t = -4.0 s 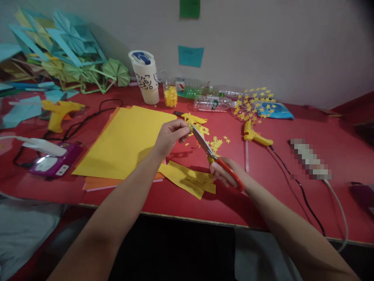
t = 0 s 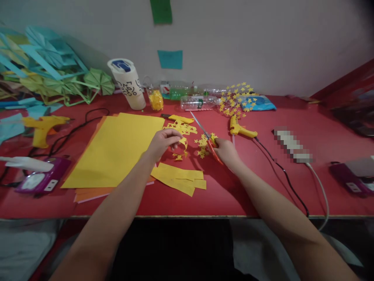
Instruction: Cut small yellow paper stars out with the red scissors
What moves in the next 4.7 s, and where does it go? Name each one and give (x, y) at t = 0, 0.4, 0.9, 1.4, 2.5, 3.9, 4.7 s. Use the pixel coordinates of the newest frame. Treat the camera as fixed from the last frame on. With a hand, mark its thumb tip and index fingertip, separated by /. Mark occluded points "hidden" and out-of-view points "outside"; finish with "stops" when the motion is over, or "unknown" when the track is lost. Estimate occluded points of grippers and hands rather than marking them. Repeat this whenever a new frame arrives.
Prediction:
red-handled scissors: (209, 140) (218, 132) (215, 134) (214, 134) (214, 137) (203, 149) (202, 151)
cut-up yellow paper remnant: (181, 147) (177, 125) (182, 130) stops
long yellow paper strip: (181, 173) (181, 173) (181, 173) (181, 175) (184, 159) (170, 145) (179, 152)
left hand: (180, 139)/(182, 138) (170, 122)/(166, 119) (167, 130)/(169, 123) (188, 181)/(188, 169) (196, 154)/(194, 153) (176, 128)/(176, 132) (179, 130)/(181, 133)
right hand: (210, 147)/(218, 148) (215, 140)/(223, 143) (213, 140)/(222, 145) (211, 141)/(221, 146) (203, 148)/(209, 150) (194, 157)/(205, 162) (193, 159)/(204, 164)

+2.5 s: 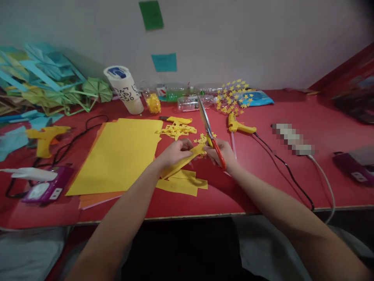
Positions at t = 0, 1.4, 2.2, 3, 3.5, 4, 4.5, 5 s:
red-handled scissors: (212, 136) (202, 148) (201, 151) stops
long yellow paper strip: (184, 160) (169, 146) (178, 153) (176, 155) stops
left hand: (195, 154)/(193, 153) (174, 129)/(174, 134) (177, 131)/(178, 134) (178, 134)/(177, 136) (178, 135)/(176, 138) (177, 133)/(178, 136) stops
right hand: (202, 147)/(208, 149) (193, 157)/(205, 162) (193, 159)/(204, 164) stops

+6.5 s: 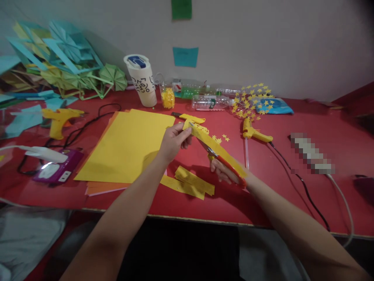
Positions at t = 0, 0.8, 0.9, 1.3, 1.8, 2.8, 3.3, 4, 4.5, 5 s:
long yellow paper strip: (217, 148) (217, 149) (217, 149) (217, 150) (216, 149) (209, 151) (211, 149) (215, 151) (208, 153) (178, 146)
left hand: (192, 129)/(191, 137) (192, 129)/(191, 137) (192, 129)/(191, 137) (192, 129)/(191, 137) (193, 129)/(191, 137) (192, 129)/(191, 136) (192, 131)/(190, 138) (192, 130)/(190, 136) (190, 129)/(187, 132) (187, 127)/(186, 128)

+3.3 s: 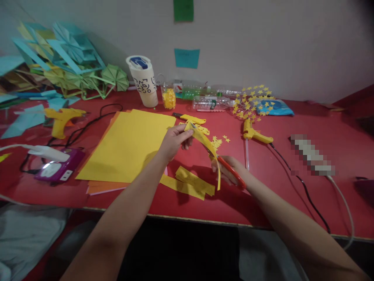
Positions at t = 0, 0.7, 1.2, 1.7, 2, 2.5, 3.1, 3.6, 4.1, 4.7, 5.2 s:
long yellow paper strip: (212, 149) (215, 152) (209, 154) (179, 146) (176, 145) (172, 149) (171, 149) (169, 150) (166, 152) stops
left hand: (193, 131)/(191, 138) (193, 131)/(191, 137) (191, 130)/(188, 133) (188, 127)/(187, 129) (188, 125)/(186, 129) (187, 125)/(186, 129) (187, 126)/(186, 130) (185, 128)/(184, 132) (184, 131)/(182, 135) stops

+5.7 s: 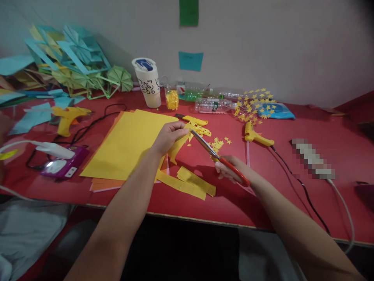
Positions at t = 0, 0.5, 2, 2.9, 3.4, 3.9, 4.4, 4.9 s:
long yellow paper strip: (175, 149) (179, 151) (188, 154) (181, 144) (185, 132) (177, 126) (166, 121) (167, 122)
left hand: (189, 131)/(183, 136) (192, 131)/(185, 137) (195, 130)/(185, 139) (189, 126)/(187, 128) (204, 131)/(204, 140) (187, 123)/(185, 128) (192, 125)/(191, 133) (191, 125)/(192, 134)
right hand: (208, 165)/(220, 172) (209, 165)/(217, 171) (206, 162)/(214, 173) (208, 160)/(217, 170) (211, 157)/(218, 169) (205, 162)/(216, 171) stops

